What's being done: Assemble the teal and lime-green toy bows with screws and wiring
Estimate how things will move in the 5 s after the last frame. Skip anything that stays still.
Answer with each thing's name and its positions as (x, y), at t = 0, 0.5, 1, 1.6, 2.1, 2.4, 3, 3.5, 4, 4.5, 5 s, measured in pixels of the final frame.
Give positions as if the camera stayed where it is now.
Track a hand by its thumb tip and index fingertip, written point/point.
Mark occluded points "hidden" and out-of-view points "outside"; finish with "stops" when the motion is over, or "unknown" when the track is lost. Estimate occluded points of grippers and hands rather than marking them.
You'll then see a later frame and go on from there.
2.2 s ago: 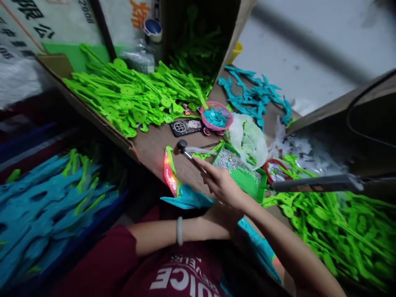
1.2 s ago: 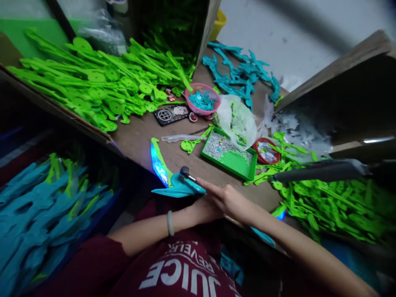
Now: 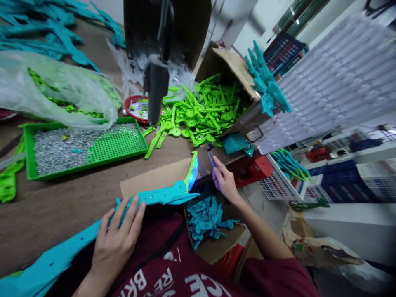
black-handled hammer: (213, 165) (50, 190) outside outside outside outside outside outside outside outside hidden
assembled teal and lime-green toy bow: (105, 224) (93, 220) (98, 217) (90, 219) (89, 222) (88, 223) (81, 225) (92, 222) (88, 224) (89, 228) (192, 157)
left hand: (137, 219)/(149, 202) (142, 209)/(144, 194) (140, 193)/(142, 185) (147, 193)/(137, 181) (146, 195)/(140, 182) (145, 195)/(141, 185) stops
right hand: (212, 168)/(210, 158) (80, 184)/(37, 192) (129, 101)/(135, 98) (130, 108)/(129, 112) (146, 97)/(145, 102) (148, 101)/(150, 102) (152, 172)/(147, 175) (161, 184)/(153, 188) (160, 186)/(154, 190) (161, 186)/(151, 190) (158, 183)/(162, 181)

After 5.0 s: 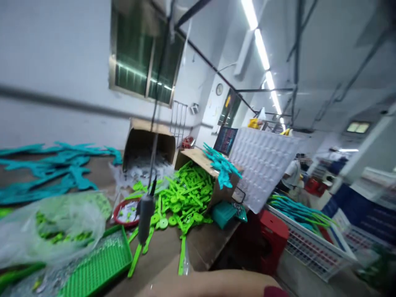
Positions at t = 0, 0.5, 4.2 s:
assembled teal and lime-green toy bow: (184, 257) outside hidden

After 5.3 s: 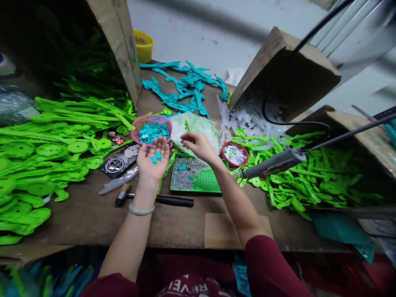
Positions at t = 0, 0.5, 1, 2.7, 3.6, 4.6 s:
handful of small teal plastic pieces: (157, 157) (148, 154) (182, 162) (177, 167) stops
left hand: (146, 144)/(153, 141) (129, 145)/(140, 141) (178, 148)/(180, 156) (164, 144)/(163, 144) (191, 177)/(185, 185) (196, 190)/(188, 195)
right hand: (183, 143)/(178, 141) (155, 143)/(155, 141) (161, 130)/(159, 130) unknown

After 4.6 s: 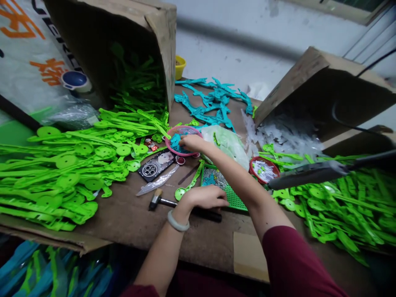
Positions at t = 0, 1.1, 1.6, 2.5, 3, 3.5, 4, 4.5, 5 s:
left hand: (229, 205)/(221, 208) (198, 151)/(197, 153) (194, 150)/(194, 152) (213, 156)/(218, 168) (223, 174)/(221, 172) (227, 211)/(228, 210) (223, 205)/(225, 206) (221, 179)/(220, 178) (218, 180)/(217, 179)
right hand: (185, 147)/(181, 149) (217, 176)/(211, 172) (215, 178)/(210, 178) (237, 170)/(229, 172) (261, 200)/(254, 202) (226, 180)/(215, 175) (237, 190)/(229, 190) (235, 195)/(228, 199) (238, 200)/(233, 197)

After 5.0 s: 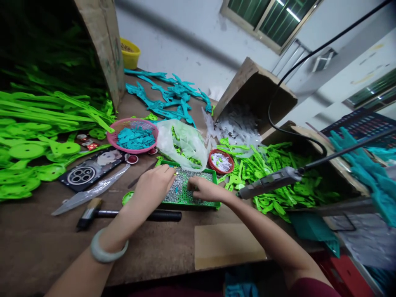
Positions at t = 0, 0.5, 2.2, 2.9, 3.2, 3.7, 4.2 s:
left hand: (174, 176)/(174, 175) (172, 176)/(171, 177) (173, 187)/(174, 189) (174, 189)/(173, 187) unknown
right hand: (199, 194)/(194, 191) (190, 197)/(182, 203) (199, 192)/(194, 198) (207, 185)/(200, 184) (291, 263)/(287, 262) outside outside

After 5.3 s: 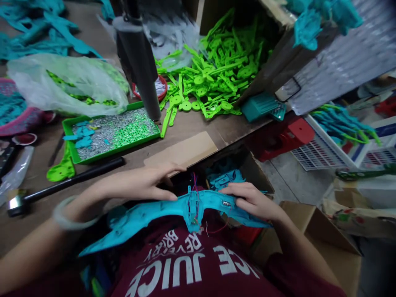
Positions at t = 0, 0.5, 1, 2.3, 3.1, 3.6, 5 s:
teal bow half-shell with wires: (193, 206) (177, 190) (170, 177) (169, 160) (165, 161) (139, 167) (120, 174)
left hand: (178, 197)/(186, 173) (181, 170)/(179, 175) (149, 147)/(143, 146) (31, 171)/(32, 162) (134, 166)/(140, 164) (134, 178)/(141, 188) outside
right hand: (233, 198)/(217, 196) (216, 186)/(203, 184) (210, 176)/(196, 174) (198, 147)/(188, 146) (208, 121)/(213, 118) (103, 159)/(110, 169) (116, 162)/(124, 162)

